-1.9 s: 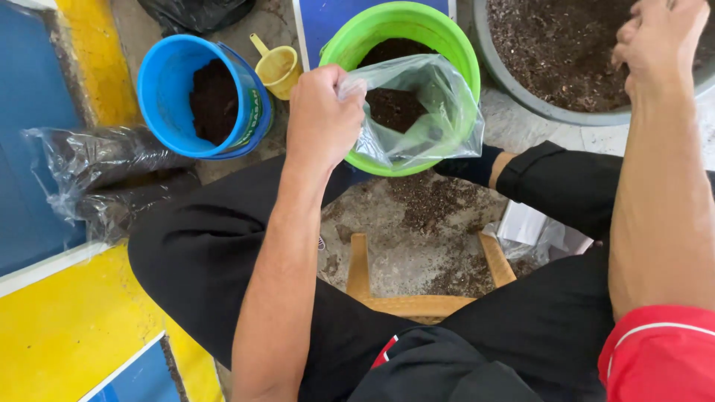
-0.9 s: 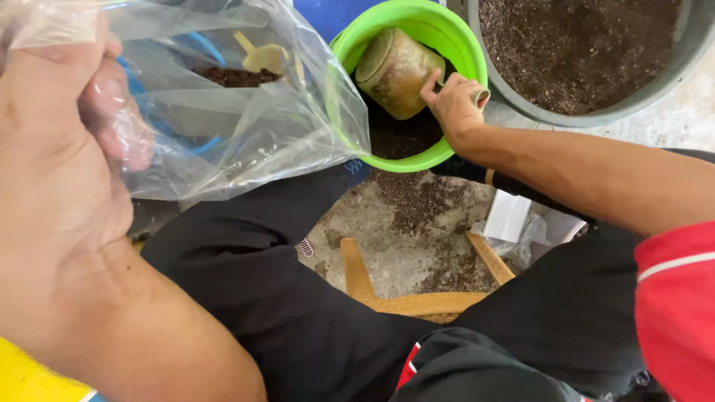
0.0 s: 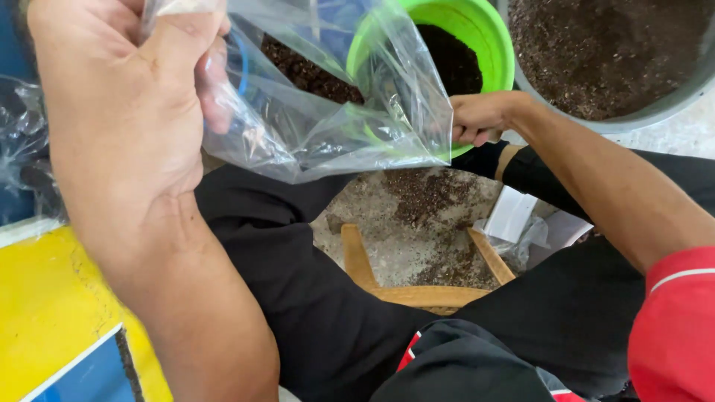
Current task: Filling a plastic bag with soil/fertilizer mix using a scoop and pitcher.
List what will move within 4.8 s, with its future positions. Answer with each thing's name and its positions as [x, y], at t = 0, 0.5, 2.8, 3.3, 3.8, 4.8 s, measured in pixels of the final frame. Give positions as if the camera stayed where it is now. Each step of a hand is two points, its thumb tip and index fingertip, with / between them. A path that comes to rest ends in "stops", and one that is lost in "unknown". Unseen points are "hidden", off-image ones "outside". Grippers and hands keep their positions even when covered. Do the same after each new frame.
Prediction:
clear plastic bag: [324, 89] [286, 70] [408, 111] [405, 104] [424, 84] [429, 93]
large stained pitcher scoop: [408, 98] [420, 74] [558, 59] stops
left hand: outside/[220, 35] [183, 5]/[193, 13] [361, 72]/[355, 87] [366, 87]/[367, 82] [352, 39]/[341, 64] [392, 53]/[376, 64]
right hand: [444, 139]/[444, 139] [455, 103]/[462, 122] [631, 51]/[664, 44] [446, 105]/[451, 100] [514, 58]/[500, 67] [463, 125]/[430, 96]

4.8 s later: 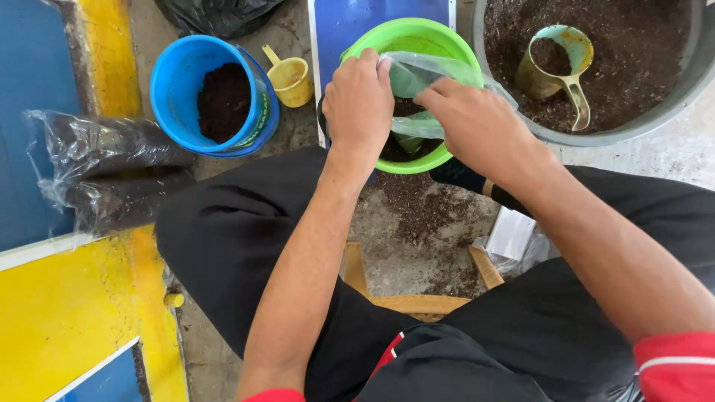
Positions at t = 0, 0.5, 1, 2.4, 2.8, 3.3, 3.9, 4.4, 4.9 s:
clear plastic bag: [422, 92] [444, 51] [435, 74] [427, 94] [428, 90] [422, 100] [428, 96] [428, 89] [422, 98]
large stained pitcher scoop: [554, 60] [554, 60] [554, 60] [554, 60] [554, 60] [564, 45] [641, 2] outside [539, 30]
left hand: [387, 60]/[375, 71] [421, 81]/[417, 57] [423, 122]/[418, 120] [379, 120]/[373, 117] [381, 119]/[379, 79] [368, 91]/[347, 94] [381, 56]/[365, 61] [386, 58]/[375, 52] [386, 56]/[371, 53]
right hand: [455, 117]/[422, 93] [425, 150]/[422, 78] [432, 148]/[424, 47] [477, 154]/[467, 134] [658, 39]/[684, 28] [557, 85]/[558, 100] [620, 57]/[612, 73] [710, 104]/[693, 106] [576, 146]/[593, 132]

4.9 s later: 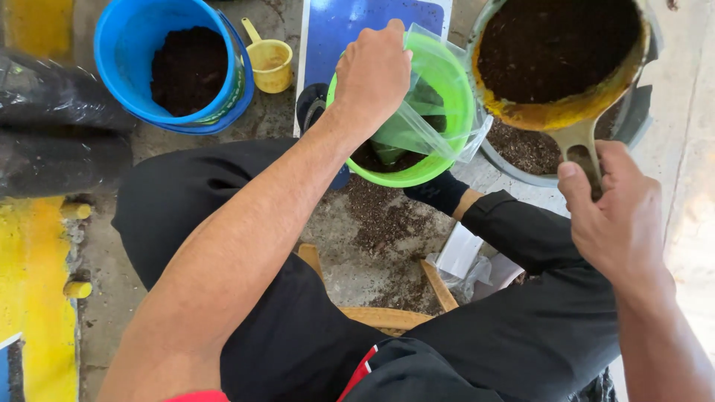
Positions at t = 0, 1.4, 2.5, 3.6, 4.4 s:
clear plastic bag: [430, 100] [409, 124] [398, 130] [402, 114] [417, 106]
large stained pitcher scoop: [559, 61] [489, 71] [476, 72] [550, 118] [513, 71]
left hand: [407, 53]/[393, 46] [390, 61]/[385, 56] [392, 58]/[382, 48] [377, 69]/[366, 67] [377, 53]/[378, 52]
right hand: [566, 164]/[577, 157] [513, 165]/[528, 153] [505, 163]/[513, 150] [546, 157]/[590, 154] [461, 95]/[454, 101]

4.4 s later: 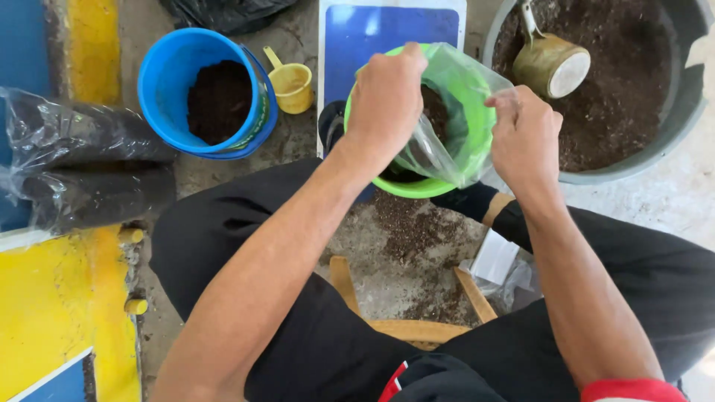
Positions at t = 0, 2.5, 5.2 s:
clear plastic bag: [449, 114] outside hidden
large stained pitcher scoop: [552, 67] [546, 102] [442, 60]
green plastic bucket: [418, 121] [418, 121] [462, 60]
left hand: [403, 66]/[405, 64] outside unknown
right hand: [496, 98]/[488, 104] [567, 120]/[554, 137] [453, 101]/[470, 65]

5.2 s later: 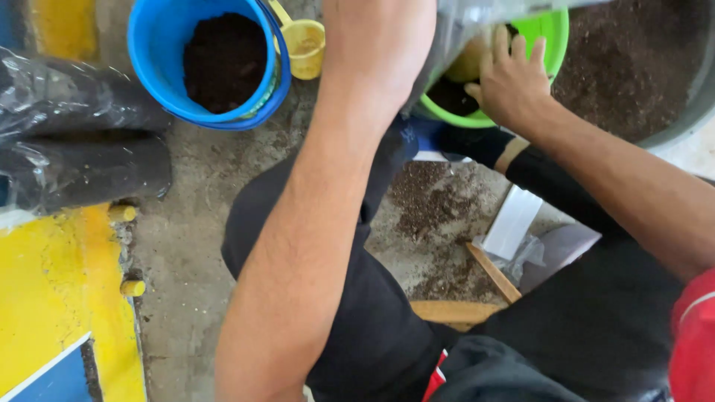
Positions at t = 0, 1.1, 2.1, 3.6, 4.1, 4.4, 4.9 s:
clear plastic bag: hidden [395, 52] [387, 78] [400, 94] [384, 88] [378, 81] [387, 74]
large stained pitcher scoop: [471, 58] [500, 102] stops
green plastic bucket: [489, 58] [493, 82] [500, 85] stops
right hand: [476, 101]/[497, 64] [501, 167]/[494, 156] [470, 372]/[436, 348] [459, 109]/[466, 110] [417, 76]/[431, 83] [435, 30]/[451, 45] [445, 21]/[452, 25]

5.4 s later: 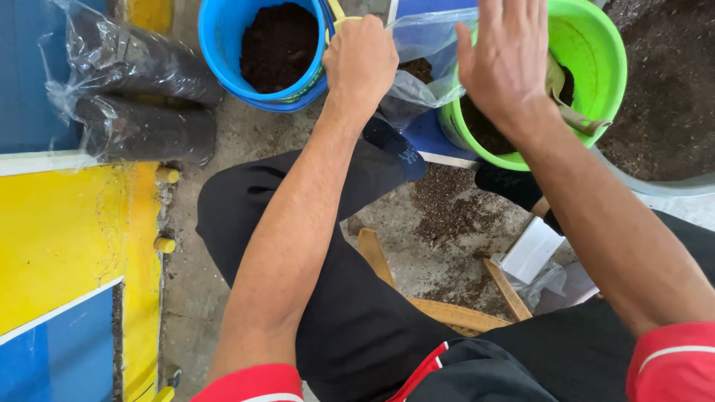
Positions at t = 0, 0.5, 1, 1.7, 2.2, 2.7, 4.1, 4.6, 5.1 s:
clear plastic bag: [425, 65] [428, 80] [432, 70] [445, 63] [445, 63] [445, 63] [431, 58] [423, 55] [430, 58]
large stained pitcher scoop: [554, 84] [554, 84] [554, 84] [521, 72] [536, 65] [524, 103] [495, 113] stops
left hand: [391, 30]/[377, 37] [391, 23]/[376, 39] [409, 43]/[382, 32] [499, 154]/[466, 167] [477, 123]/[466, 120] [472, 129]/[468, 136] [420, 62]/[375, 66] [398, 68]/[387, 72] [394, 68]/[386, 78]
right hand: [465, 26]/outside [437, 141]/[440, 133] [474, 95]/[467, 68] [546, 107]/[556, 98] [586, 90]/[581, 74] [515, 159]/[533, 127] [492, 59]/[485, 39] [448, 107]/[415, 23] [459, 62]/outside

